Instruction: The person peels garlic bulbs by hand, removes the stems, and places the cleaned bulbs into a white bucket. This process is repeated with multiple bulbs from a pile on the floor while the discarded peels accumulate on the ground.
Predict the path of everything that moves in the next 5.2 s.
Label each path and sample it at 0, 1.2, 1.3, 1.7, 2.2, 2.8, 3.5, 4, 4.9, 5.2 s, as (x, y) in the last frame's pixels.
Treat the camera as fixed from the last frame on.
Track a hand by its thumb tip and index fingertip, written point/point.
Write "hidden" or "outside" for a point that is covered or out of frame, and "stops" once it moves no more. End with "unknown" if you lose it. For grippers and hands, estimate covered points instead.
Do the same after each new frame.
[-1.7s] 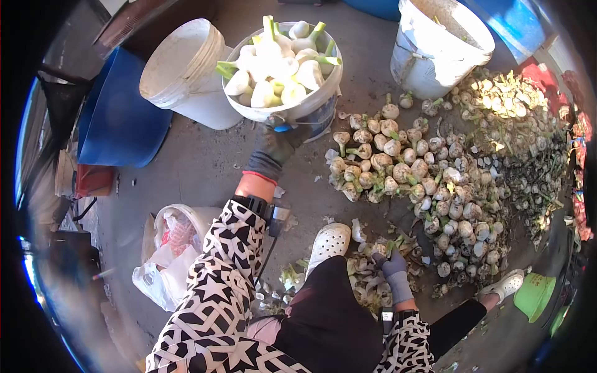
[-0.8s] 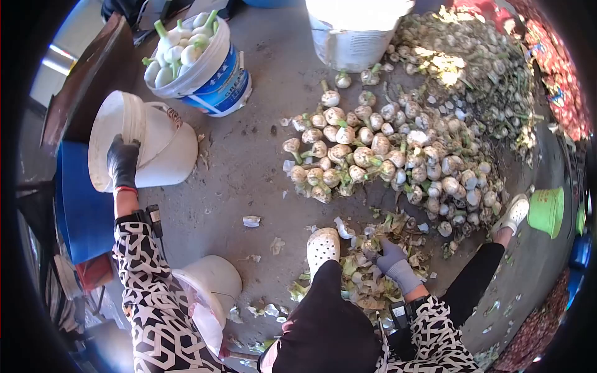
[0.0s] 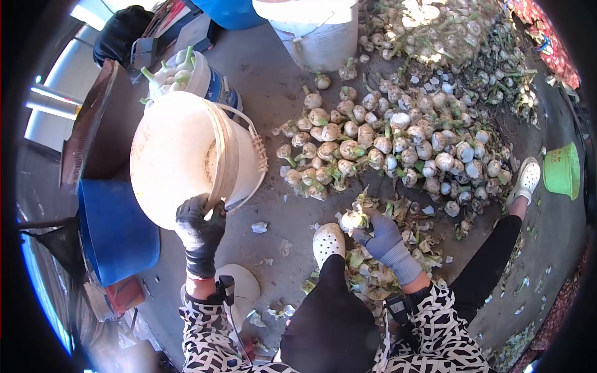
empty white bucket: (196, 159) (207, 169) stops
garlic bulb: (354, 221) (347, 196) (349, 198) (350, 208) (322, 194) (327, 172) hidden hidden hidden hidden
left hand: (216, 205)/(210, 200) (353, 212)/(350, 180) (335, 194)/(349, 181) (343, 197)/(349, 183) (308, 169)/(342, 162) (310, 160)/(330, 156) (315, 205)/(298, 187) (314, 187)/(301, 180) (320, 202)/(309, 187) (320, 208)/(315, 190)
right hand: (353, 233)/(363, 211) (364, 192)/(361, 190) (368, 194)/(365, 192) (357, 203)/(352, 201) (378, 269)/(376, 266) (375, 217)/(362, 218) (389, 247)/(388, 236) (293, 119)/(288, 102) (365, 179)/(359, 172) (332, 99)/(330, 89)

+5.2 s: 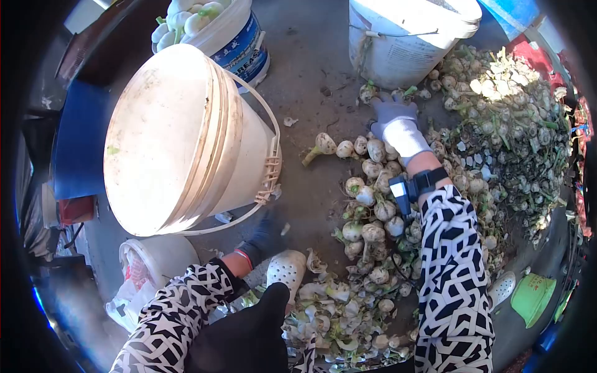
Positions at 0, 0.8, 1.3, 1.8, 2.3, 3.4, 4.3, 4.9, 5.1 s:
empty white bucket: (188, 142) (188, 142) (291, 83) (304, 55) stops
garlic bulb: hidden hidden hidden hidden (361, 298) (331, 277) (328, 289) (340, 284) (338, 278)
left hand: (296, 236)/(300, 214) (235, 245)/(196, 200) (310, 171)/(295, 161) (342, 271)/(360, 262) (363, 320)/(373, 281) (315, 295)/(332, 250) (333, 305)/(353, 281) (352, 297)/(357, 269) (346, 290)/(357, 269)
right hand: (373, 126)/(376, 112) (395, 252)/(401, 238) (387, 310)/(390, 307) (388, 342)/(391, 342) (358, 319)/(379, 298) (350, 279)/(344, 273) (380, 320)/(349, 304) (356, 292)/(359, 282) (379, 304)/(380, 293)

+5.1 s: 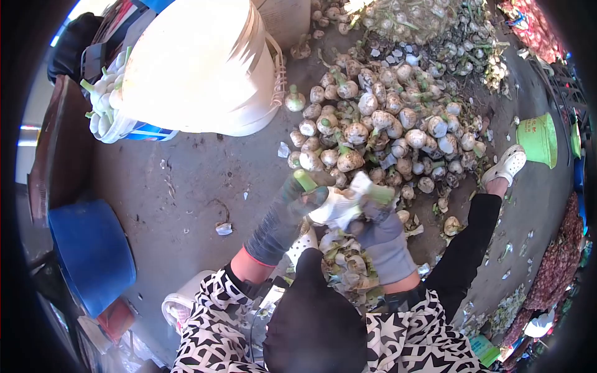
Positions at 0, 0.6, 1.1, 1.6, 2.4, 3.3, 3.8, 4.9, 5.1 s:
garlic bulb: (312, 196) (308, 211) (308, 211) (286, 200) hidden hidden hidden hidden hidden
garlic bulb: hidden hidden hidden hidden (358, 178) (329, 200) (310, 208) (301, 229) (305, 221)
left hand: (318, 196)/(323, 180) (322, 220)/(331, 204) (309, 202)/(320, 200) (260, 174)/(291, 177) (163, 134)/(217, 104) (332, 218)/(322, 169) (308, 196)/(313, 182) (288, 209)/(315, 199) (285, 198)/(316, 187)
right hand: (365, 200)/(360, 191) (322, 232)/(335, 219) (332, 220)/(334, 210) (333, 250)/(338, 240) (363, 199)/(354, 183) (341, 189)/(343, 188) (341, 210)/(327, 204) (347, 244)/(351, 232) (336, 242)/(340, 233)

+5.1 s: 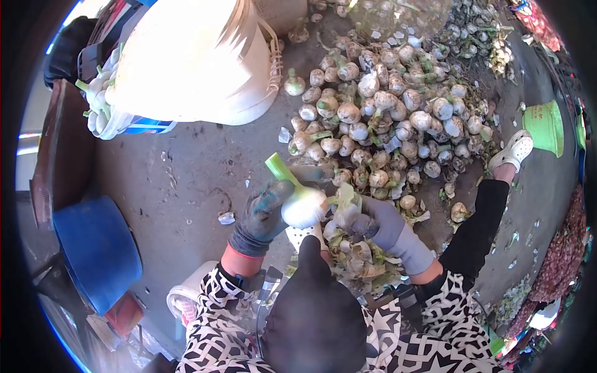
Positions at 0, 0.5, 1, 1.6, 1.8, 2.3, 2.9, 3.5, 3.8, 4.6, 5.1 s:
garlic bulb: (303, 207) (307, 213) (255, 150) hidden hidden hidden hidden hidden hidden hidden hidden
garlic bulb: hidden hidden hidden (344, 191) (351, 189) (355, 197) (333, 218) (280, 176) (303, 183) hidden hidden
garlic bulb: hidden hidden hidden hidden hidden hidden hidden (345, 196) (343, 192) (339, 185) (319, 207)
left hand: (281, 183)/(315, 171) (296, 186)/(322, 185) (225, 127)/(272, 110) (338, 207)/(344, 171) (354, 212)/(353, 170) (346, 208)/(348, 175) (331, 199)/(337, 187) (268, 150)/(301, 136) (294, 162)/(320, 154) (210, 143)/(255, 117) (323, 224)/(310, 185)
right hand: (338, 229)/(343, 220) (335, 220)/(336, 230) (357, 274)/(353, 266) (363, 193)/(364, 187) (382, 194)/(373, 183) (374, 192)/(367, 185) (349, 210)/(334, 204) (431, 313)/(409, 311) (349, 223)/(363, 193) (340, 203)/(337, 188) (327, 205)/(329, 186)

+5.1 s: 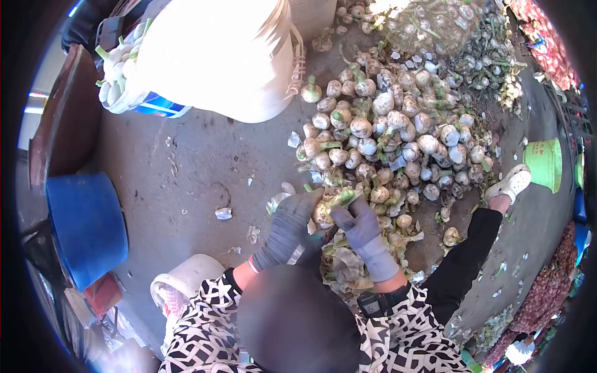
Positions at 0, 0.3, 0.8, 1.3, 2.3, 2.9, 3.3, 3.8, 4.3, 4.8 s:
garlic bulb: (325, 214) (317, 213) (311, 212) (311, 225) (309, 229) (282, 205) (230, 138) hidden hidden hidden
garlic bulb: (323, 201) (323, 201) (323, 201) (323, 201) (323, 201) (323, 201) (323, 201) (305, 203) (316, 208) (304, 202)
left hand: (326, 230)/(319, 190) (318, 231)/(319, 194) (293, 190)/(312, 187) (302, 213)/(327, 205) (315, 213)/(321, 201) (264, 170)/(293, 183) (207, 121)/(249, 101) (311, 211)/(299, 194) (325, 226)/(309, 180) (284, 180)/(303, 181)
right hand: (333, 212)/(336, 195) (336, 211)/(334, 203) (329, 219)/(322, 220) (372, 248)/(352, 249) (331, 217)/(319, 232) (343, 263)/(346, 277) (341, 255)/(346, 249) (317, 214)/(316, 189) (332, 202)/(330, 197) (325, 207)/(314, 207)

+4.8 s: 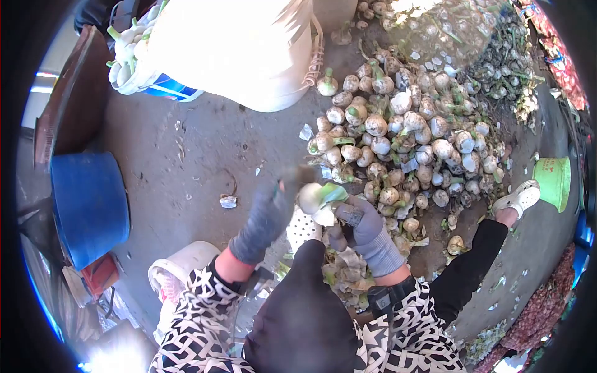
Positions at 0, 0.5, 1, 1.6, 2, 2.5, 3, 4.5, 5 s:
garlic bulb: (312, 198) (295, 206) (273, 133) hidden hidden hidden hidden hidden hidden
garlic bulb: hidden hidden hidden (392, 183) (369, 201) (337, 206) (312, 180) hidden hidden
garlic bulb: hidden hidden hidden hidden hidden hidden hidden (391, 209) (374, 200)
left hand: (294, 174)/(313, 176) (287, 170)/(325, 178) (240, 120)/(296, 118) (351, 194)/(353, 182) (370, 219)/(373, 179) (324, 158)/(343, 163) (301, 149)/(322, 158) (345, 171)/(354, 161) (377, 222)/(376, 179)
right hand: (334, 205)/(323, 204) (383, 248)/(366, 247) (381, 267)/(388, 258) (382, 197)/(387, 191) (376, 189)/(378, 192) (355, 227)/(336, 222) (396, 250)/(376, 241) (391, 211)/(402, 208) (387, 191)/(384, 192)

